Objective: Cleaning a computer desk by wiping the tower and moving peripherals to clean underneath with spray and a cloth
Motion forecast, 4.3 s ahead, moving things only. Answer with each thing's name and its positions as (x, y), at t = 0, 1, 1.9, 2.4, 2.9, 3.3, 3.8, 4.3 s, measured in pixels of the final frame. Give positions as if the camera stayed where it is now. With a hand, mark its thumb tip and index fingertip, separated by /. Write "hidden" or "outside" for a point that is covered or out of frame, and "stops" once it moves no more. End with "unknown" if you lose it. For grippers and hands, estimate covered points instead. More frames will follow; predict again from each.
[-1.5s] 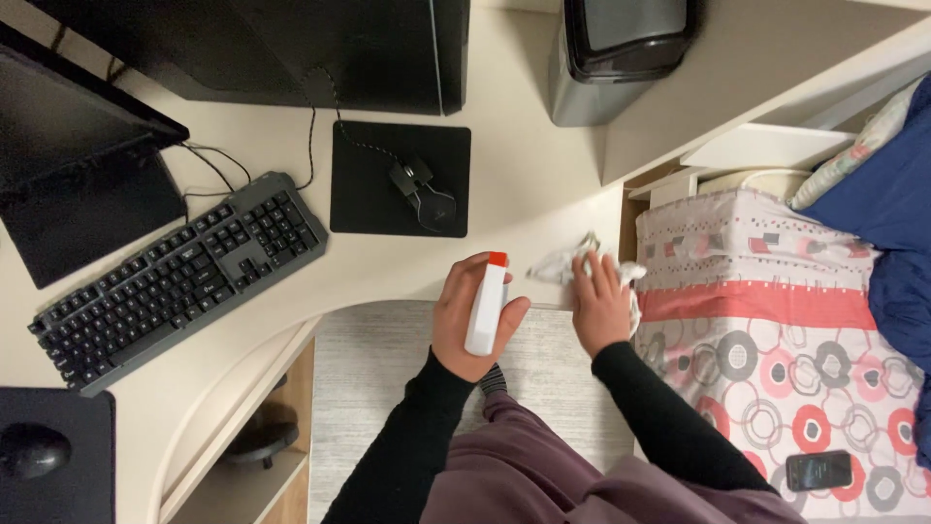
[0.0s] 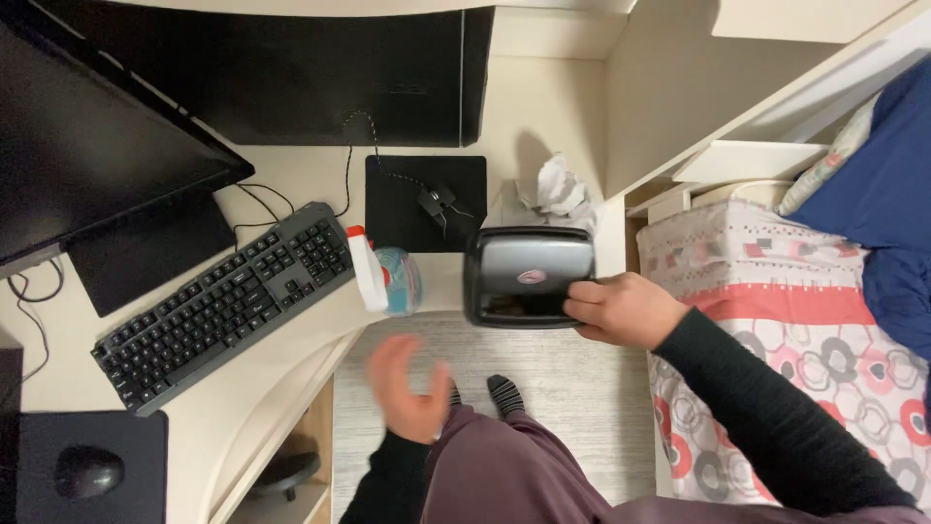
white cleaning cloth: (553, 196) (577, 61) (589, 216) (618, 230) (518, 251) (531, 249) stops
small gray bin with black-rimmed lid: (529, 277) (526, 233) (518, 238) (510, 240) (504, 221) stops
left hand: (445, 359)/(419, 339) (565, 283)/(522, 215) (552, 289)/(511, 218) (481, 234)/(444, 201) (468, 216)/(444, 202) (473, 216)/(446, 200) stops
right hand: (581, 322)/(574, 306) (575, 70)/(590, 55) (574, 243)/(555, 216) (615, 261)/(607, 237) (506, 287)/(486, 253) (526, 284)/(511, 246) (526, 276)/(506, 248) (532, 271)/(510, 246)

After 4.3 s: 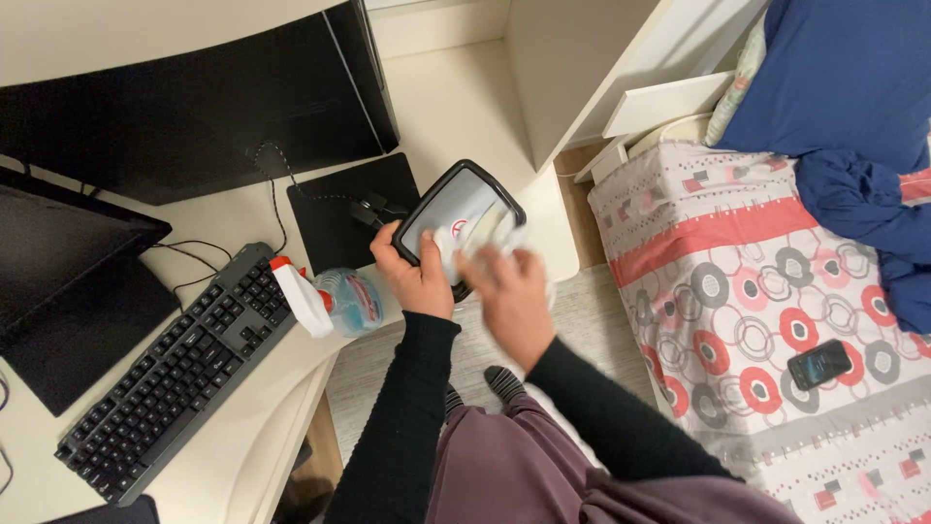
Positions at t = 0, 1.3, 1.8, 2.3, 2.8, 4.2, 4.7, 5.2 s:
spray bottle with white and red trigger: (332, 300) (332, 300) (332, 300) (332, 300) (332, 300) (351, 283) (521, 226) (594, 256)
white cleaning cloth: (490, 247) (508, 252) (503, 268) (590, 237) (569, 213) (502, 145) (581, 230) (629, 225)
small gray bin with black-rimmed lid: (458, 226) (464, 226) (486, 210) (544, 182) (537, 113) (539, 65) stops
left hand: (424, 228)/(392, 221) (424, 234)/(394, 224) (440, 223)/(411, 213) (511, 153)/(474, 105) (520, 151)/(480, 153) (392, 291)/(338, 288) (537, 250)/(496, 219) (579, 286)/(555, 242)
right hand: (494, 271)/(467, 252) (493, 272)/(503, 244) (502, 278)/(504, 275) (587, 224)/(587, 206) (536, 268)/(544, 228) (503, 199)/(487, 163) (588, 286)/(572, 252) (629, 255)/(629, 241)

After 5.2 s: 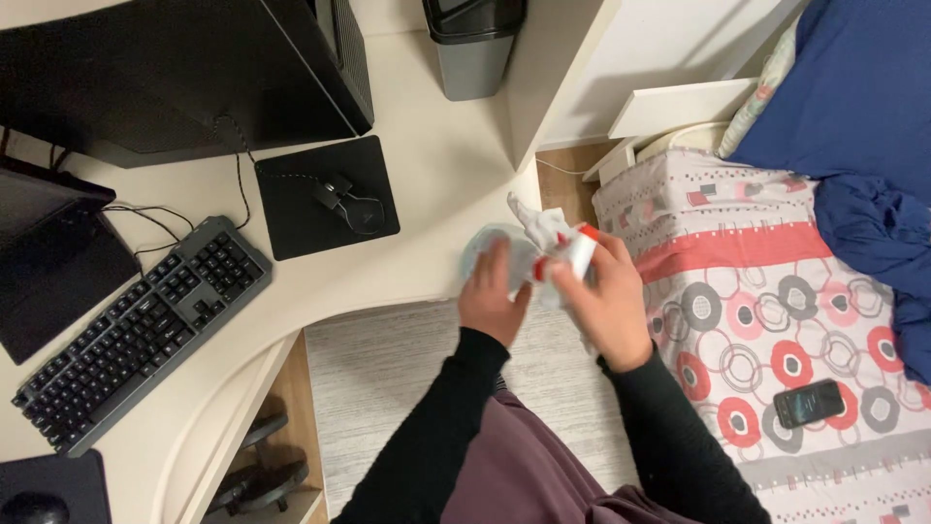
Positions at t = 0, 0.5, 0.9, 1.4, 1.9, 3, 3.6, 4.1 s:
spray bottle with white and red trigger: (524, 259) (687, 245) (746, 210) (791, 204) hidden hidden hidden hidden
white cleaning cloth: (545, 230) (713, 234) (767, 183) (796, 168) hidden hidden hidden hidden
left hand: (523, 287)/(499, 239) (501, 362)/(487, 337) (472, 455)/(464, 442) outside outside outside outside (104, 501)/(0, 505)
right hand: (558, 262)/(565, 246) (700, 263)/(716, 249) (808, 182)/(801, 170) (624, 394)/(625, 374) (542, 430)/(534, 419) (282, 458)/(256, 424) (147, 475)/(110, 423) (129, 447)/(84, 392)

